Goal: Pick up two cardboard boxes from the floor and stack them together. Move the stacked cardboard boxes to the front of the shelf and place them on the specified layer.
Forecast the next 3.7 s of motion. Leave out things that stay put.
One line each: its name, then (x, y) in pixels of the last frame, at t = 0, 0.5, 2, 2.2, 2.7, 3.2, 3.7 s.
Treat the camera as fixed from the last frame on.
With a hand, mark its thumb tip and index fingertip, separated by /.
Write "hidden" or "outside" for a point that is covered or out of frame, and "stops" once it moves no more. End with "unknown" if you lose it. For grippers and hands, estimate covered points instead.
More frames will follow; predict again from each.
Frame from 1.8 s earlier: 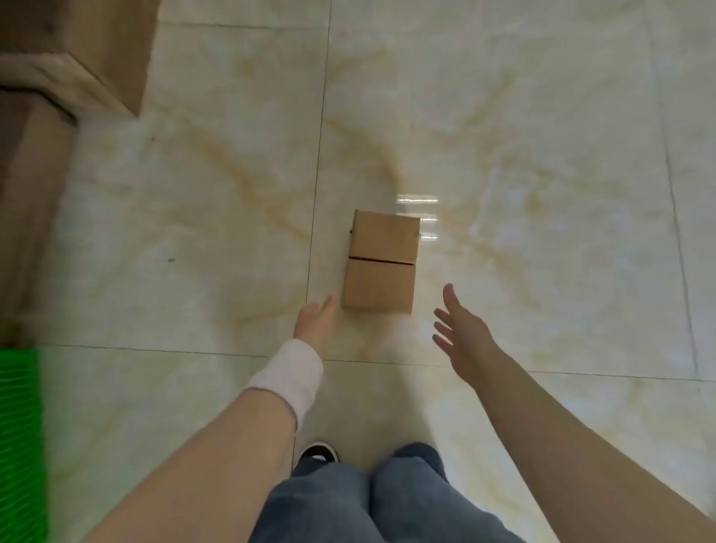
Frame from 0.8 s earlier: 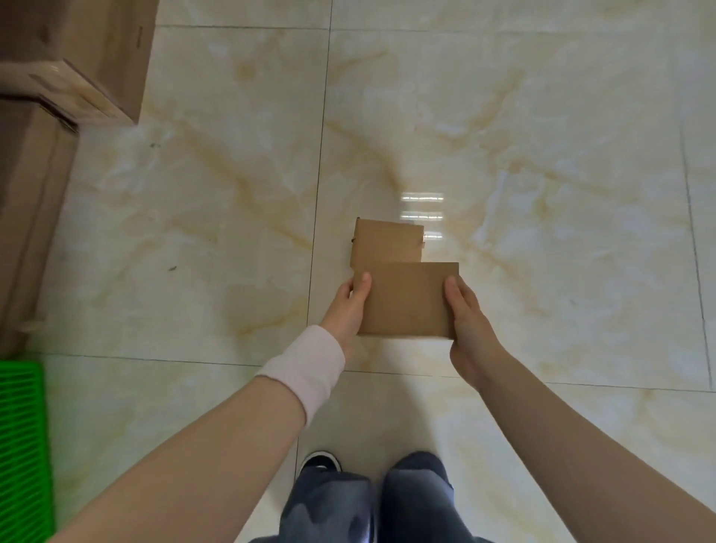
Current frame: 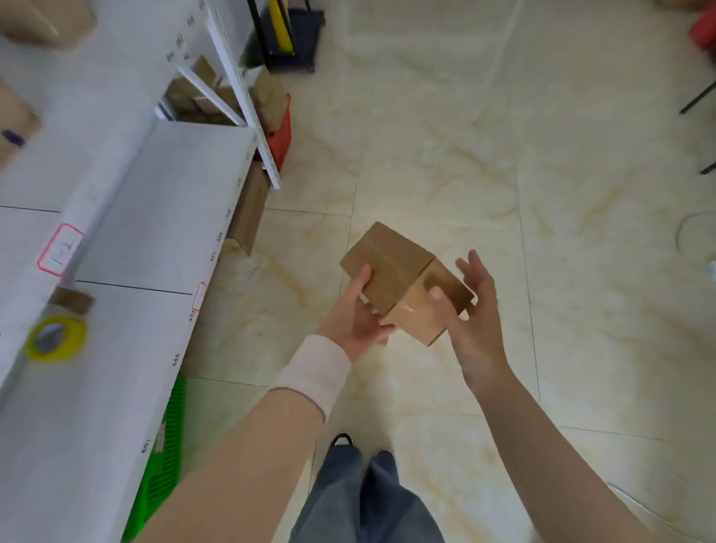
small cardboard box labeled 青岛: (405, 282) (405, 256) (402, 193) (407, 177) (417, 157) (441, 181) (636, 128)
left hand: (376, 266)/(394, 275) (368, 242)/(389, 238) (347, 181)/(355, 161) (348, 162)/(355, 140) (359, 142)/(365, 119) (393, 159)/(397, 143) (619, 109)/(611, 86)
right hand: (427, 287)/(465, 247) (429, 261)/(421, 244) (438, 197)/(447, 166) (444, 179)/(454, 152) (458, 164)/(468, 134) (484, 183)/(491, 154) (700, 121)/(681, 107)

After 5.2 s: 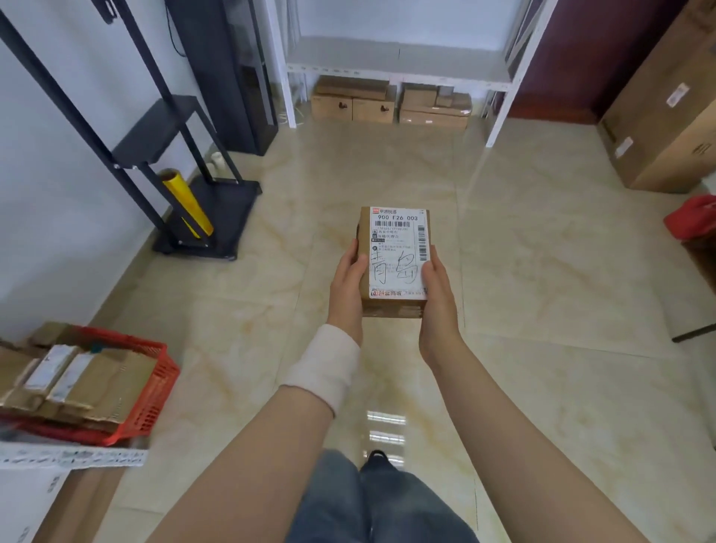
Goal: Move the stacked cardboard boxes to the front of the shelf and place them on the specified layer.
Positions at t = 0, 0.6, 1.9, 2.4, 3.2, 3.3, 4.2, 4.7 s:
small cardboard box labeled 青岛: (394, 261) (315, 141) (310, 0) outside outside outside outside outside
left hand: (369, 253)/(364, 234) (292, 121)/(292, 122) outside outside outside outside outside outside
right hand: (420, 262)/(425, 244) (322, 123)/(329, 123) outside outside outside outside outside outside

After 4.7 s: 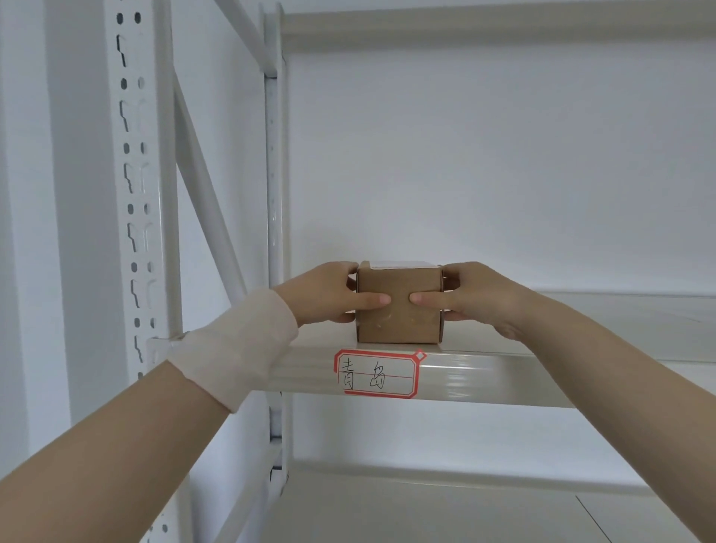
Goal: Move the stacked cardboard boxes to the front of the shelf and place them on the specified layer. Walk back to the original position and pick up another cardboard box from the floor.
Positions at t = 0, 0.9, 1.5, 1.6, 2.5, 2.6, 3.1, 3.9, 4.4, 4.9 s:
small cardboard box labeled 青岛: (399, 303) (385, 288) (386, 287) (386, 288) (419, 371) hidden hidden hidden hidden hidden
left hand: (385, 298)/(375, 289) (373, 287)/(364, 278) (375, 287)/(361, 271) (374, 287)/(347, 260) outside outside unknown
right hand: (410, 300)/(408, 289) (388, 287)/(398, 285) (387, 288)/(398, 282) (390, 284)/(415, 273) (103, 525)/(141, 433) outside unknown

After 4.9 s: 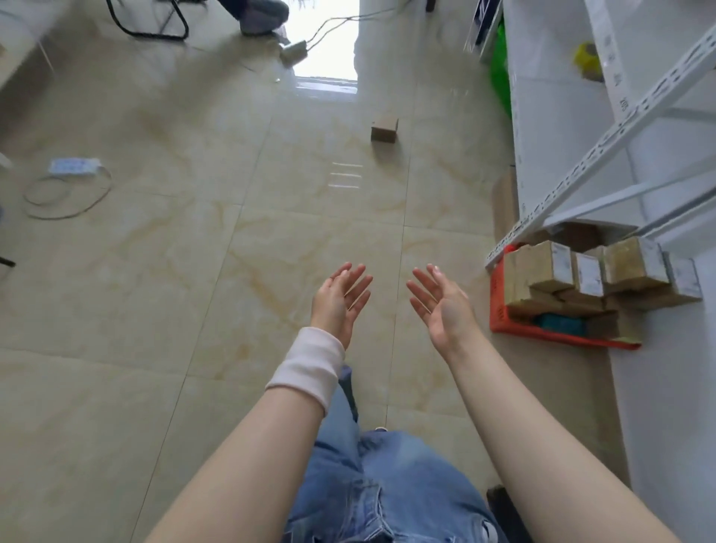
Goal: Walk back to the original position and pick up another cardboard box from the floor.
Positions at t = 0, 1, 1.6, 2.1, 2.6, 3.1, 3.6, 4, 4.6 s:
left hand: (347, 272)/(353, 262) outside outside outside outside outside outside outside (401, 16)/(405, 32)
right hand: (432, 268)/(424, 264) outside outside outside outside outside outside outside (381, 16)/(378, 29)

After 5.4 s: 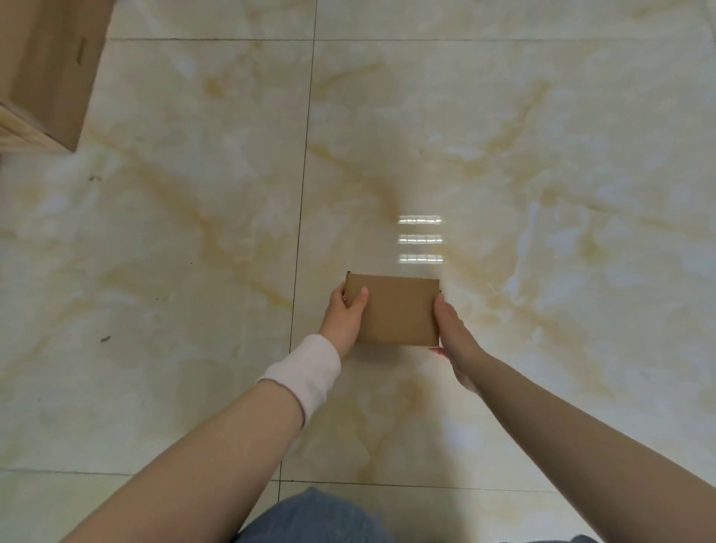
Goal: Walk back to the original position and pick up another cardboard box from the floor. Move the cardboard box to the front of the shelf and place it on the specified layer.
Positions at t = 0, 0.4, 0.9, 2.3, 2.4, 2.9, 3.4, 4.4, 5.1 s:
left hand: (364, 287)/(348, 282) (374, 273)/(353, 266) unknown
right hand: (437, 289)/(425, 294) (445, 273)/(440, 284) unknown

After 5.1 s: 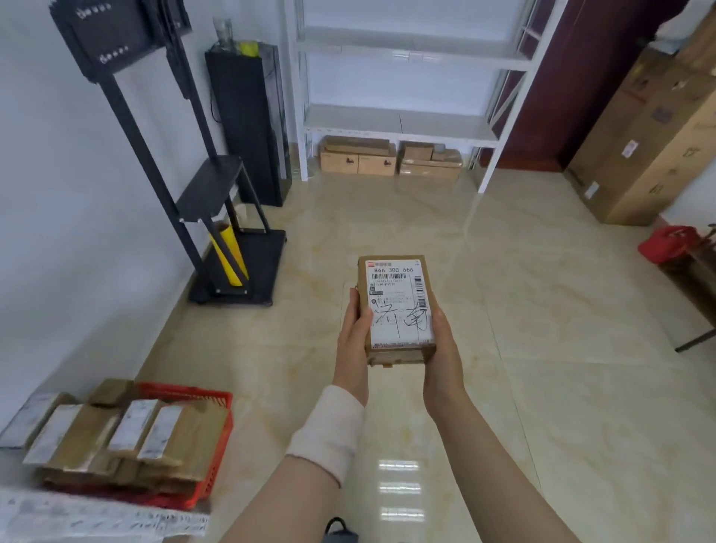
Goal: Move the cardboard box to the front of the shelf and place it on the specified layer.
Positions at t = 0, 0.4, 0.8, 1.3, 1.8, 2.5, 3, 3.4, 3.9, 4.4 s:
small cardboard box labeled 济南: (396, 309) (385, 185) (374, 115) (350, 68) (349, 48) (336, 20) (333, 25) stops
left hand: (373, 307)/(359, 284) (369, 180)/(362, 176) (363, 106)/(360, 110) (340, 60)/(341, 61) (341, 39)/(342, 46) (335, 16)/(329, 20) (333, 26)/(329, 26) (334, 27)/(326, 28) (332, 38)/(326, 31) (334, 35)/(329, 28)
right hand: (431, 310)/(414, 296) (403, 175)/(397, 178) (389, 106)/(383, 114) (362, 63)/(360, 68) (357, 45)/(357, 46) (337, 19)/(343, 19) (334, 26)/(340, 27) (334, 33)/(345, 32) stops

